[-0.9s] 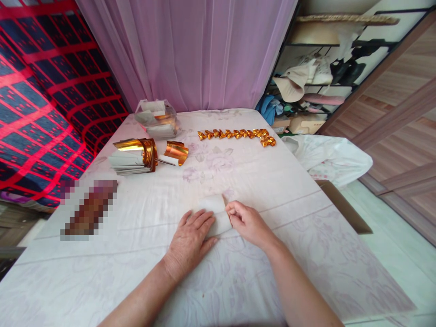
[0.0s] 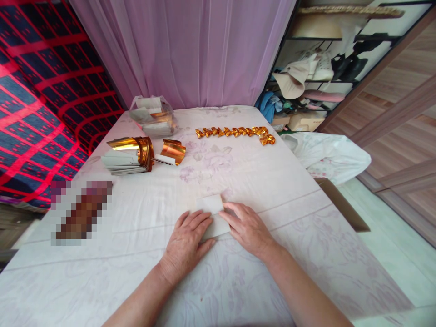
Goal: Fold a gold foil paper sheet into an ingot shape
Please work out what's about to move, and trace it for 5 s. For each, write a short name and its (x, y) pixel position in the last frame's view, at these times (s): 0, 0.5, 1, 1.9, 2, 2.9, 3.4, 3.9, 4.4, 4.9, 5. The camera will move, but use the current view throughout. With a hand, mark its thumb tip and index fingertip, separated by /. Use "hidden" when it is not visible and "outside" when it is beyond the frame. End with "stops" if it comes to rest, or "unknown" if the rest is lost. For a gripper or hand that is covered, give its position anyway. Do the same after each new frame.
left hand: (211, 238)/(213, 219) (208, 234)/(210, 223) (207, 229)/(209, 225) (202, 220)/(206, 218) (202, 220)/(206, 217) (203, 220)/(206, 218) (203, 221)/(208, 215) stops
right hand: (233, 223)/(217, 213) (229, 228)/(219, 214) (226, 220)/(222, 220) (224, 212)/(225, 218) (224, 212)/(225, 218) (224, 213)/(226, 218) (224, 212)/(222, 214) (213, 218)/(220, 213) (221, 218)/(223, 213) (226, 217)/(221, 210) (225, 216)/(221, 210)

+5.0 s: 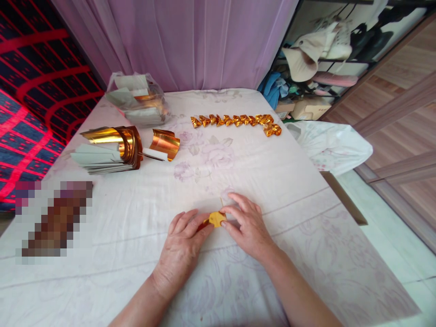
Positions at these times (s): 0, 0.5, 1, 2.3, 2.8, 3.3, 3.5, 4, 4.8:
gold foil paper sheet with white back: (213, 215) (210, 215) (205, 216) (202, 206) (200, 207) (201, 207) (203, 206) (204, 205) (202, 200)
left hand: (201, 231)/(214, 224) (209, 242)/(214, 226) (194, 247)/(201, 229) (193, 237)/(200, 217) (183, 233)/(189, 219) (192, 225)/(197, 216) (192, 222)/(196, 216) (194, 214)/(201, 210) (192, 211)/(201, 203)
right hand: (225, 220)/(221, 213) (225, 220)/(221, 213) (226, 220)/(220, 212) (210, 238)/(203, 212) (208, 239)/(202, 212) (210, 226)/(202, 214) (213, 196)/(206, 198) (221, 175)/(219, 170) (228, 172)/(223, 166)

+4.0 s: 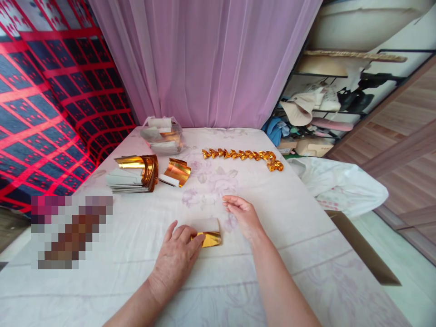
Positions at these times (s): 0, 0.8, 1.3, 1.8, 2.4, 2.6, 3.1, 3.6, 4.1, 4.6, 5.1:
left hand: (198, 242)/(205, 238) (196, 238)/(205, 231) (191, 240)/(207, 233) (195, 239)/(210, 230) stops
right hand: (226, 204)/(225, 199) (233, 202)/(229, 196) (233, 201)/(231, 195) (233, 202)/(231, 194) (233, 202)/(231, 195) (233, 202)/(231, 195) (233, 202)/(231, 195) (233, 202)/(231, 195) (228, 201)/(228, 196) (231, 203)/(229, 194) (232, 203)/(232, 194)

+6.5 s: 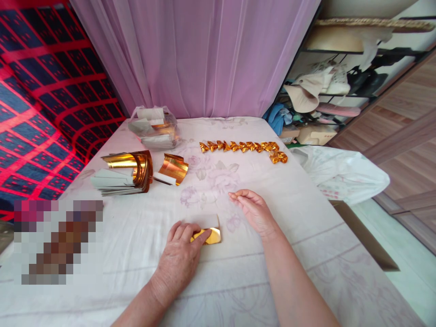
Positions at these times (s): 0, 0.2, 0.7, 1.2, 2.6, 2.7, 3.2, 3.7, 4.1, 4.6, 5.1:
left hand: (195, 242)/(210, 232) (195, 241)/(210, 232) (194, 242)/(210, 231) (194, 243)/(210, 232) (195, 245)/(210, 231) (195, 245)/(210, 231) (198, 243)/(211, 230) (195, 242)/(210, 232) (190, 241)/(203, 233) (190, 243)/(196, 238) (196, 244)/(201, 241)
right hand: (238, 197)/(238, 195) (239, 197)/(238, 195) (239, 197)/(239, 195) (239, 197)/(239, 195) (232, 200)/(231, 199) (230, 201)/(230, 199) (221, 244)/(210, 241) (219, 241)/(210, 236) (219, 241)/(211, 236) (220, 240)/(211, 236) (221, 238)/(213, 233)

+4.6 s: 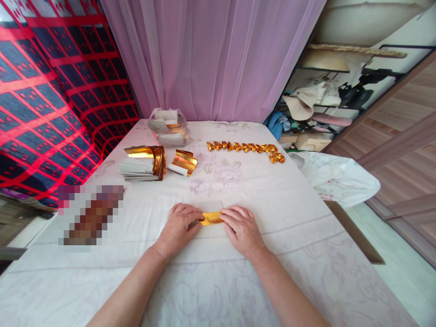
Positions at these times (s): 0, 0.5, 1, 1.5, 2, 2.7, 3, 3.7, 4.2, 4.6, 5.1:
left hand: (198, 223)/(204, 219) (204, 223)/(208, 222) (208, 228)/(210, 225) (206, 225)/(207, 227) (206, 224)/(206, 226) stops
right hand: (224, 221)/(217, 218) (226, 220)/(218, 216) (218, 223)/(215, 224) (216, 226)/(214, 227) (217, 224)/(217, 228) (217, 221)/(219, 227) (218, 221)/(220, 228) (218, 221)/(221, 228) (217, 220)/(219, 225) (217, 221)/(218, 224) (222, 224)/(217, 222)

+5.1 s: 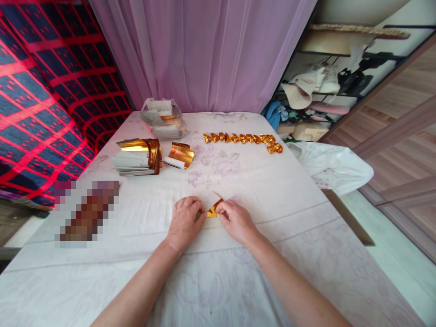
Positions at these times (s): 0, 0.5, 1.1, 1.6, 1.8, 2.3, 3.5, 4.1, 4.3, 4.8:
left hand: (203, 214)/(204, 214) (201, 226)/(212, 219) (215, 233)/(213, 218) (215, 232)/(213, 216) (213, 231)/(212, 217) (214, 220)/(211, 215) (216, 221)/(215, 214) (214, 216)/(213, 214) stops
right hand: (220, 215)/(216, 214) (221, 212)/(215, 212) (219, 213)/(213, 211) (226, 209)/(217, 206) (228, 210)/(220, 207) (224, 228)/(221, 227) (225, 219)/(225, 222) (225, 216)/(227, 221) stops

